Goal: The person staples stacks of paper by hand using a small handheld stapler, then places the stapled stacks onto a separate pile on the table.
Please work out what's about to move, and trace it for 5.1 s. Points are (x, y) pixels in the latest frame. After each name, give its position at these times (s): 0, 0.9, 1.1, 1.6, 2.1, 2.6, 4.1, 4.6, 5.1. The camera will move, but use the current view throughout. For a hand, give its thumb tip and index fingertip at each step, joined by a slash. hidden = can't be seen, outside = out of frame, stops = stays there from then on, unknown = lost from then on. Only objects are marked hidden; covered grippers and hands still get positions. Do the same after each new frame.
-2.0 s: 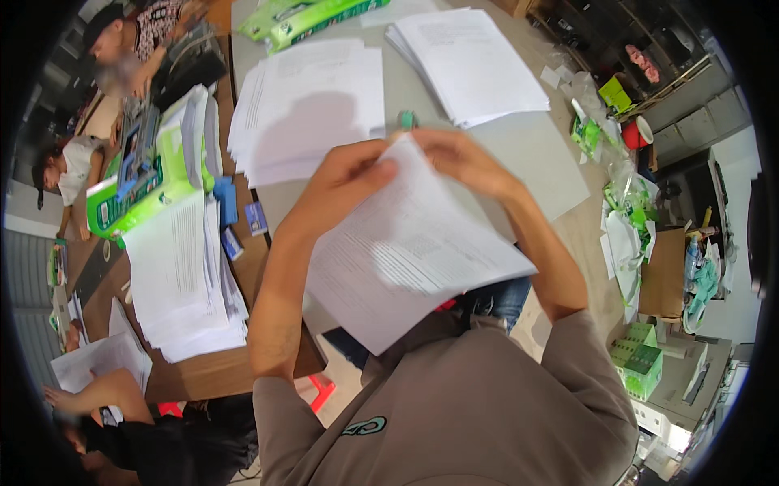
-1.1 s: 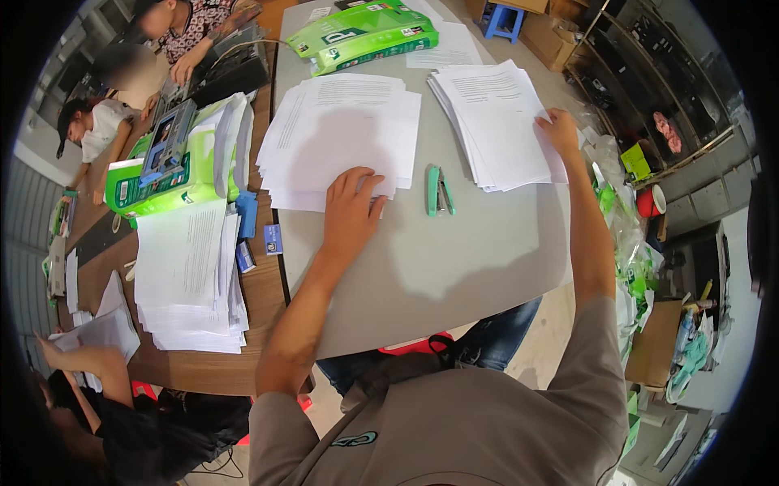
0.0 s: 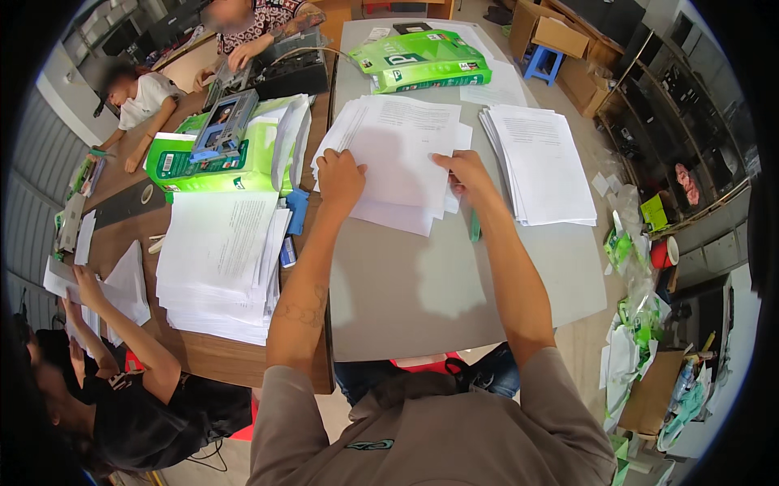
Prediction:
set of printed sheets: (396, 152) (457, 199) (456, 213) (475, 230) (479, 233) (471, 231) (476, 282) (450, 316) (427, 324)
left hand: (362, 167)/(347, 161) (401, 208)/(401, 192) (415, 235)/(411, 216) (423, 257)/(418, 238) (422, 266)/(419, 248) (422, 267)/(420, 252) (447, 227)/(448, 215) (474, 250)/(467, 245) (463, 268)/(457, 264)
right hand: (436, 161)/(441, 166) (487, 229)/(494, 196) (487, 233)/(489, 213) (494, 251)/(500, 232) (487, 271)/(496, 248) (478, 286)/(487, 264) (466, 338)/(475, 313) (430, 389)/(423, 370) (474, 212)/(497, 193)

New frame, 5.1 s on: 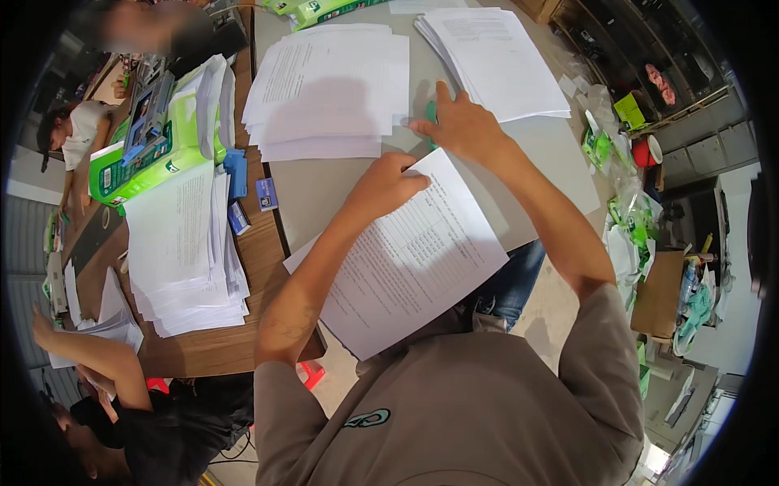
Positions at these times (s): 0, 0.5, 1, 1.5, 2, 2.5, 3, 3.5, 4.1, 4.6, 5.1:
small green stapler: (432, 117) (443, 123) (444, 127) (442, 128) (443, 129) (445, 130) (443, 117) (423, 113) stops
set of printed sheets: (402, 255) (407, 256) (408, 257) (411, 257) (411, 257) (411, 259) (414, 257) (458, 248) (456, 98) (494, 61) (490, 53)
left hand: (427, 184)/(421, 182) (431, 183)/(432, 187) (432, 181)/(431, 186) (433, 181)/(431, 187) (435, 181)/(432, 187) (435, 181)/(432, 187) (436, 184)/(432, 183) (427, 149)/(430, 151) (406, 97)/(412, 93) (374, 153)/(377, 137) (366, 158)/(358, 136)
right hand: (426, 120)/(449, 96) (441, 105)/(437, 113) (437, 114)/(434, 117) (438, 115)/(436, 124) (437, 118)/(435, 123) (436, 120)/(435, 117) (436, 104)/(443, 91) (463, 184)/(420, 151) (522, 92)/(523, 82) (535, 58)/(540, 51) (372, 102)/(369, 70)

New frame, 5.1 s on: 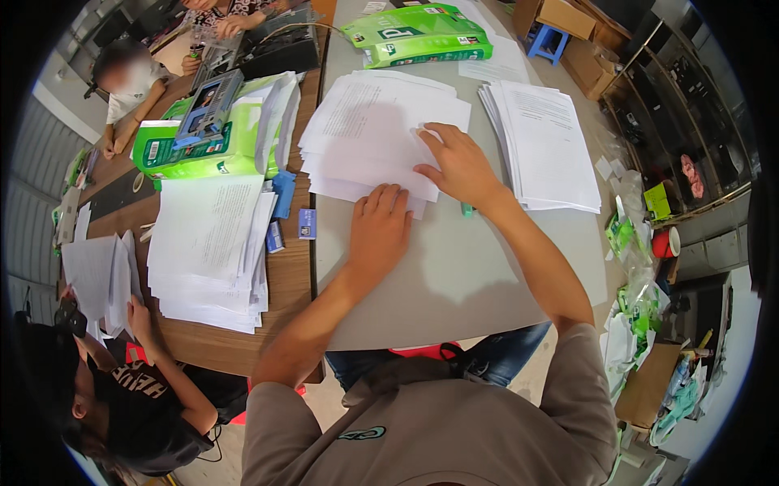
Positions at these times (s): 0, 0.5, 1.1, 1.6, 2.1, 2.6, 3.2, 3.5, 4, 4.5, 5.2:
set of printed sheets: (380, 129) (376, 123) (375, 123) (372, 120) (474, 95) (520, 228) (516, 261) (521, 248) (503, 228) (508, 249) (518, 284)
left hand: (409, 216)/(407, 194) (414, 215)/(408, 193) (417, 215)/(408, 192) (416, 214)/(408, 194) (414, 214)/(406, 191) (418, 215)/(423, 182) (429, 239)/(430, 217) (436, 246)/(436, 224) (428, 248)/(427, 228) (429, 258)/(429, 234) (441, 237)/(447, 223)
right hand: (427, 165)/(431, 134) (406, 166)/(402, 132) (402, 157)/(393, 132) (396, 142)/(390, 127) (517, 110)/(518, 106) (533, 230)/(530, 211) (517, 256)/(524, 228) (507, 260)/(518, 235) (495, 261)/(498, 247) (503, 262)/(519, 235) (497, 311)/(507, 286)

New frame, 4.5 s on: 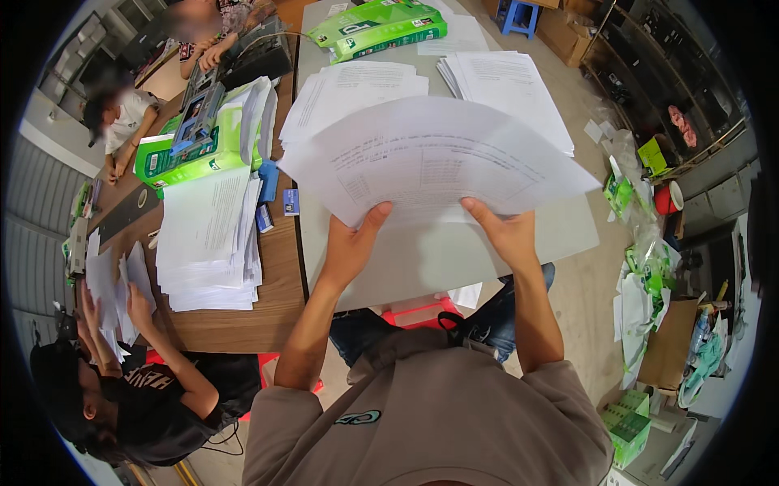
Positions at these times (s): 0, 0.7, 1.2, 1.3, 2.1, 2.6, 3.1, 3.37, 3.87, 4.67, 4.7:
set of printed sheets: (432, 164) (450, 187) (433, 251) (424, 258) (409, 264) (412, 266) (413, 266) (413, 266) (414, 265) (415, 255) (418, 253)
left hand: (387, 204)/(388, 186) (384, 176)/(394, 168) (445, 187)/(441, 186) (440, 194)/(437, 192) (431, 206)/(429, 205) (428, 201)/(425, 205) (428, 199)/(426, 203) (428, 200)/(425, 203) (427, 199)/(426, 202) (421, 193)/(426, 196) (417, 179)/(422, 188)
right hand: (462, 201)/(474, 175) (468, 252)/(477, 229) (428, 299)/(436, 279) (421, 304)/(423, 289) (432, 149)/(445, 140) (426, 133)/(428, 139) (427, 137)/(428, 141) (426, 139)/(428, 143) (423, 138)/(421, 142) (436, 171)/(431, 144) (436, 181)/(425, 158)

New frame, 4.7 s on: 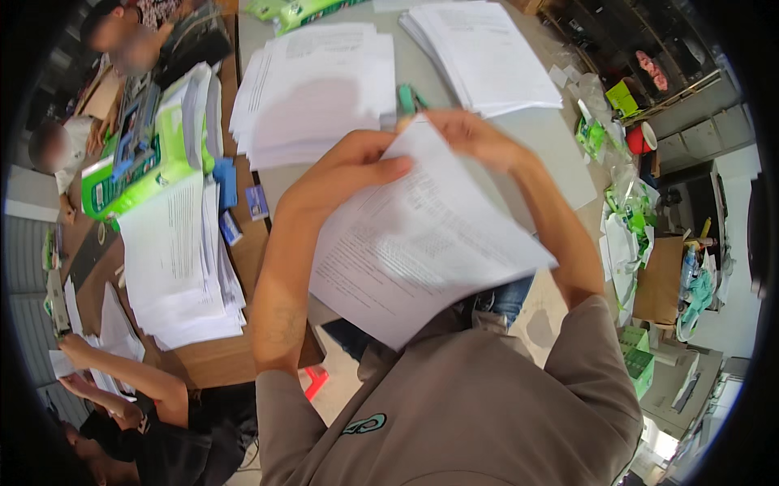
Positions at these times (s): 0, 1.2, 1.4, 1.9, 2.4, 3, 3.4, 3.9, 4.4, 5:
set of printed sheets: (414, 237) (474, 56) (489, 47) stops
set of printed sheets: (314, 89) (314, 89) (314, 89) (322, 89) (326, 77) (298, 64) (377, 104) (391, 117) (418, 125) (409, 239)
left hand: (406, 154)/(412, 162) (353, 157)/(347, 137) (352, 158)/(348, 137) (356, 162)/(351, 137) (356, 159)/(352, 138) (261, 92)/(263, 86) (296, 141)/(311, 122) (352, 153)/(348, 135) (364, 141)/(366, 130) (419, 169)/(413, 172)
right hand: (425, 151)/(405, 125) (521, 45)/(529, 35) (447, 58)/(445, 37) (362, 80)/(378, 74) (342, 67)/(346, 70) (299, 183)/(271, 130) (434, 133)/(428, 92) (446, 137)/(451, 110) (464, 184)/(467, 168) (445, 289)/(439, 275)

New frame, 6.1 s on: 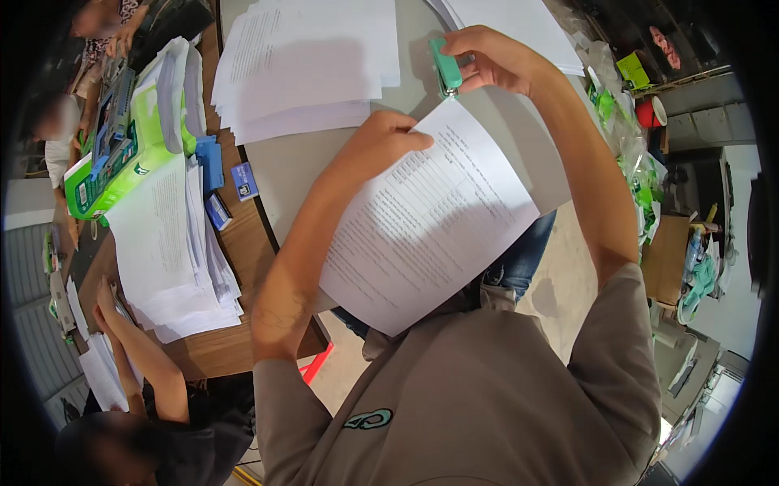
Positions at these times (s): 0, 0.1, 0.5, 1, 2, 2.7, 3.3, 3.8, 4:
small green stapler: (446, 67) (446, 68) (447, 70) (448, 73) (439, 75) (427, 47) (427, 47) (427, 47) hidden
set of printed sheets: (422, 219) (423, 220) (421, 221) (423, 222) (423, 219) (524, 228) outside (490, 11) (497, 3)
left hand: (429, 142)/(424, 144) (430, 142)/(426, 144) (430, 140)/(425, 144) (429, 140)/(426, 142) (428, 137)/(424, 138) (464, 124)/(479, 115) (379, 67)/(381, 60) (346, 130)/(344, 107) (348, 131)/(343, 106)
right hand: (447, 50)/(446, 58) (448, 50)/(444, 56) (451, 53)/(445, 58) (454, 56)/(454, 61) (446, 60)/(440, 62) (483, 154)/(437, 110) (554, 8)/(551, 12) (538, 8)/outside (386, 49)/(379, 18)

